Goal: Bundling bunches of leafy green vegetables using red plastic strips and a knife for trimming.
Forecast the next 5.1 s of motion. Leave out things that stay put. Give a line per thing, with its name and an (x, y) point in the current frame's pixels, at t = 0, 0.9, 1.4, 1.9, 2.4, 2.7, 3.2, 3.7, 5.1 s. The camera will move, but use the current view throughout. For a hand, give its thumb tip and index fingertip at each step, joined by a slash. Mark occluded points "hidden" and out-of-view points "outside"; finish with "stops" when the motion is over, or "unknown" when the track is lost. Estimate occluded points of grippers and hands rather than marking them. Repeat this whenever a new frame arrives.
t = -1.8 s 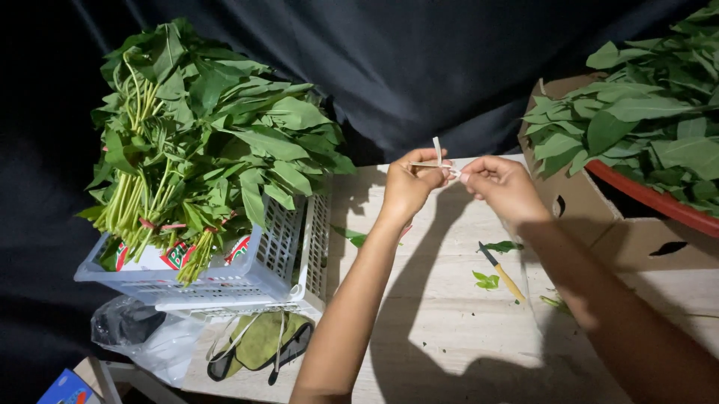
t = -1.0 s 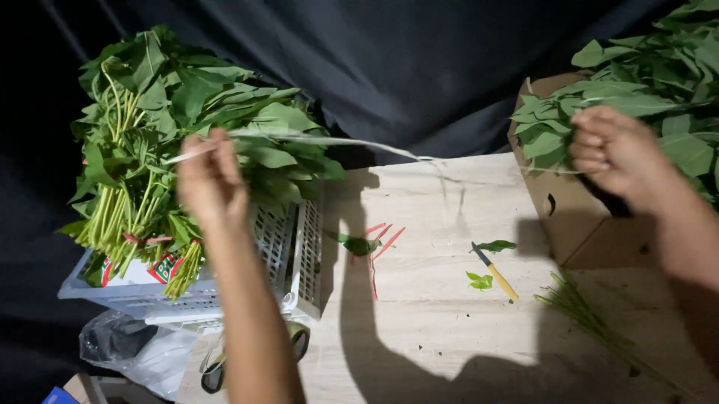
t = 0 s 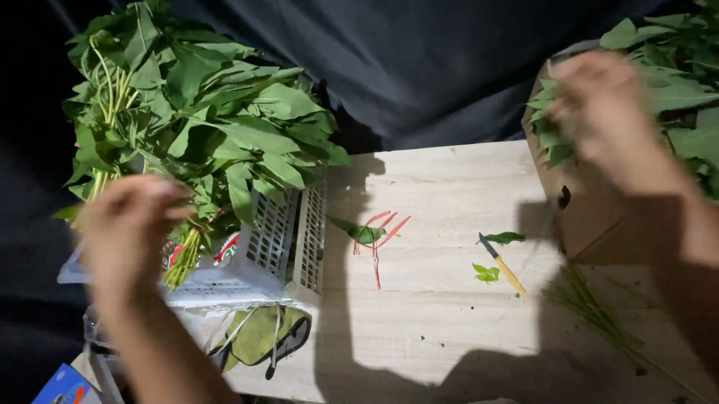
white plastic strip: hidden (481, 170) (483, 175) (489, 172) (490, 171) (487, 150) (450, 148) (433, 181) (598, 79)
left hand: (160, 189)/(157, 183) (473, 152)/(474, 150) (474, 151)/(475, 149) (478, 141)/(478, 132) (471, 132)/(476, 130) (441, 106)/(443, 104) (339, 38)/(343, 29) (394, 58)/(393, 52) (342, 225)/(344, 224)
right hand: (559, 73)/(567, 73) (485, 130)/(475, 128) (482, 136)/(479, 136) (482, 139)/(481, 137) (492, 130)/(490, 129) (518, 134)/(513, 132) (517, 195)/(523, 184) (443, 204)/(440, 207) (704, 36)/(697, 44)

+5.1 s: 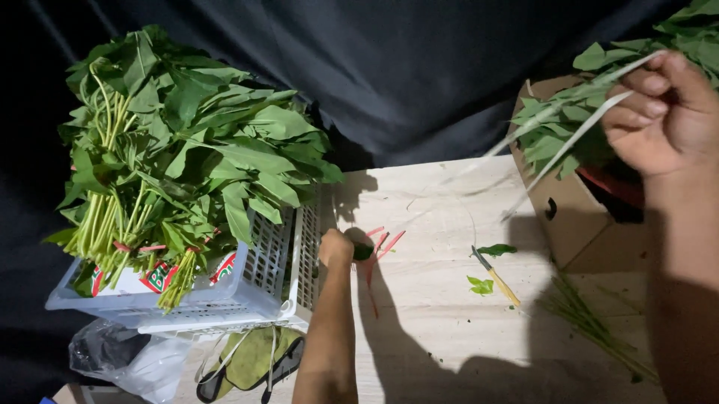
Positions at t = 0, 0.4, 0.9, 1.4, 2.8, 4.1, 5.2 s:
white plastic strip: (573, 101) (530, 152) (425, 205) (419, 201) (411, 220) (475, 223) (468, 232)
yellow-handled knife: (494, 275) (494, 275) (493, 274) (492, 274) (516, 274) (546, 184) (510, 206)
left hand: (337, 242)/(339, 241) (353, 231)/(337, 212) (423, 171)/(439, 176) (425, 176)/(439, 184) (415, 183)/(417, 198) (411, 265)/(406, 254) (466, 255)/(465, 280)
right hand: (662, 63)/(657, 70) (566, 113)/(563, 122) (448, 261)/(442, 256) (497, 285)/(506, 284) (507, 277)/(504, 280) (521, 183)/(508, 176) (480, 210)/(469, 210)

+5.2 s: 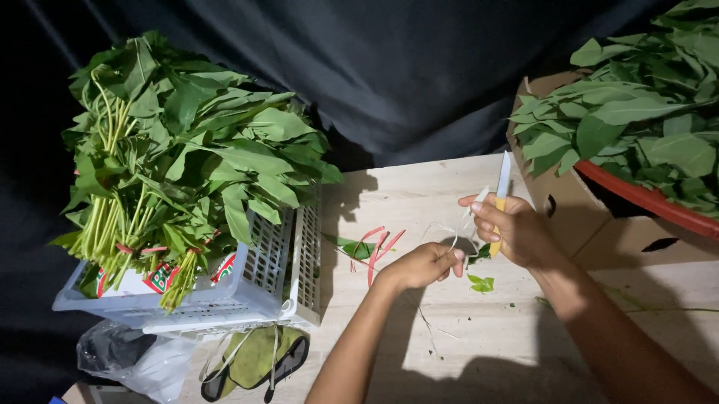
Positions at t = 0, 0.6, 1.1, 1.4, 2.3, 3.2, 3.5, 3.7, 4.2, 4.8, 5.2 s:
white plastic strip: (462, 228) (459, 220) (452, 211) (434, 209) (449, 210) (448, 228) (449, 228) (450, 231) (454, 235) (458, 248) (459, 247)
yellow-handled knife: (501, 202) (496, 199) (541, 165) (536, 161) (475, 230) (468, 220) (467, 220) (470, 215) (468, 222) (485, 222) (482, 215)
left hand: (460, 251)/(459, 276) (471, 227)/(462, 197) (438, 217)/(452, 229) (427, 209)/(442, 219) (445, 208)/(453, 223) (433, 215)/(436, 204) (461, 230)/(458, 241) (449, 221)/(453, 241) (449, 228)/(454, 246) (465, 228)/(469, 247) (458, 219)/(457, 243)
right hand: (472, 206)/(462, 206) (460, 197)/(458, 208) (506, 164)/(502, 163) (530, 151)/(520, 146) (465, 217)/(446, 209) (464, 221)/(445, 201) (471, 223)/(452, 203) (468, 219)/(455, 195) (469, 228)/(456, 212) (480, 209)/(472, 223) (465, 215)/(462, 218)

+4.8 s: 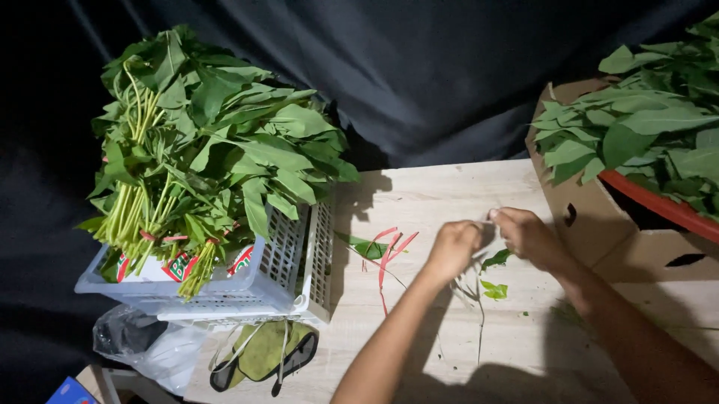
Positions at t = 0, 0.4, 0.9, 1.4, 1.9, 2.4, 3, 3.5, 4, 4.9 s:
white plastic strip: (472, 252) (473, 251) (458, 232) (497, 211) (472, 221) (485, 210) (456, 204) (465, 219) (462, 223) (475, 240)
yellow-handled knife: (500, 228) (498, 220) (532, 197) (582, 177) (540, 187) (559, 172) (517, 217) (491, 238) (490, 243) (489, 228)
left hand: (480, 232)/(483, 251) (473, 223)/(471, 247) (402, 247)/(404, 261) (362, 231)/(369, 247) (396, 211)/(361, 203) (476, 212)/(490, 223) (448, 201)/(460, 215) (464, 214)/(475, 228) (462, 218)/(472, 227) (473, 233)/(476, 254)
right hand: (495, 215)/(487, 228) (481, 220)/(477, 222) (507, 203)/(496, 204) (554, 173)/(547, 170) (511, 194)/(504, 191) (523, 173)/(518, 174) (527, 199)/(511, 211) (485, 225)/(468, 214) (485, 230)/(468, 215) (491, 229)/(475, 208)

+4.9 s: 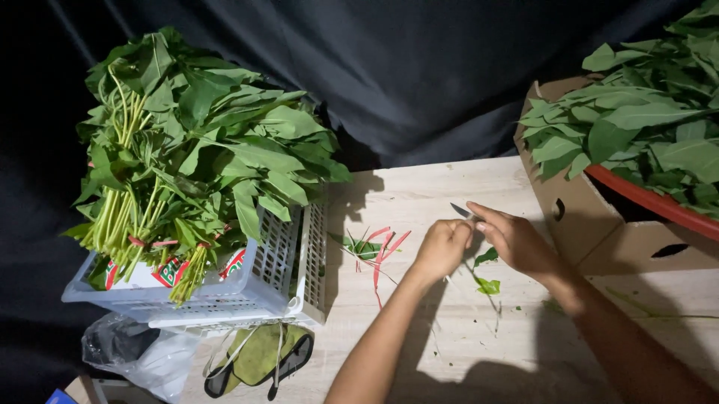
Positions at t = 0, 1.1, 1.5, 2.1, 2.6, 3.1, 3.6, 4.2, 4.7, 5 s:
white plastic strip: (467, 236) (459, 235) (451, 242) (456, 231) (461, 220) (453, 192) (468, 202) stops
yellow-handled knife: (481, 223) (488, 232) (492, 227) (490, 223) (514, 211) (498, 231) (489, 234) (494, 229) (489, 237) (491, 235)
left hand: (466, 229)/(469, 249) (447, 223)/(455, 244) (365, 235)/(358, 235) (464, 230)/(472, 227) (447, 227)/(456, 239) (443, 199)/(458, 208) (462, 205)/(472, 220) stops
right hand: (483, 225)/(467, 205) (469, 226)/(467, 230) (472, 220)/(469, 224) (469, 218)/(466, 223) (497, 200)/(492, 200) (494, 215)/(472, 204) (483, 220)/(466, 203) (488, 214)/(474, 200) (481, 222)/(466, 205) (481, 220)/(464, 202)

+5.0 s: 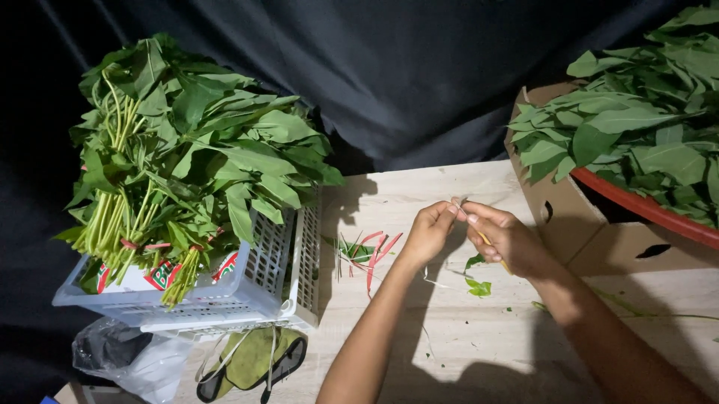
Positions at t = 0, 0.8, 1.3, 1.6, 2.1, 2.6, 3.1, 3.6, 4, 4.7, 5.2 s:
white plastic strip: (458, 206) (448, 217) (462, 207) (444, 206) (455, 212) (446, 215) (453, 237) (459, 240) (450, 242) (457, 226) (449, 238)
yellow-handled knife: (481, 235) (478, 218) (486, 229) (496, 226) (481, 237) (478, 230) (477, 230) (470, 228) (483, 221) (508, 206) (489, 211)
left hand: (454, 207)/(463, 220) (447, 204)/(456, 215) (450, 208)/(456, 222) (439, 205)/(449, 218) (451, 211)/(458, 225) (440, 215)/(451, 211) (454, 223)/(460, 235) (458, 233)/(465, 242) (449, 226)/(460, 233) (418, 235)/(424, 242) (390, 219)/(397, 221)
right hand: (471, 220)/(455, 203) (474, 213)/(456, 192) (481, 214)/(466, 203) (494, 204)/(492, 217) (474, 220)/(460, 209) (473, 224)/(459, 208) (475, 230)/(458, 213) (472, 232)/(464, 209) (501, 213)/(491, 211) (488, 214)/(485, 217) (474, 219)/(471, 221)

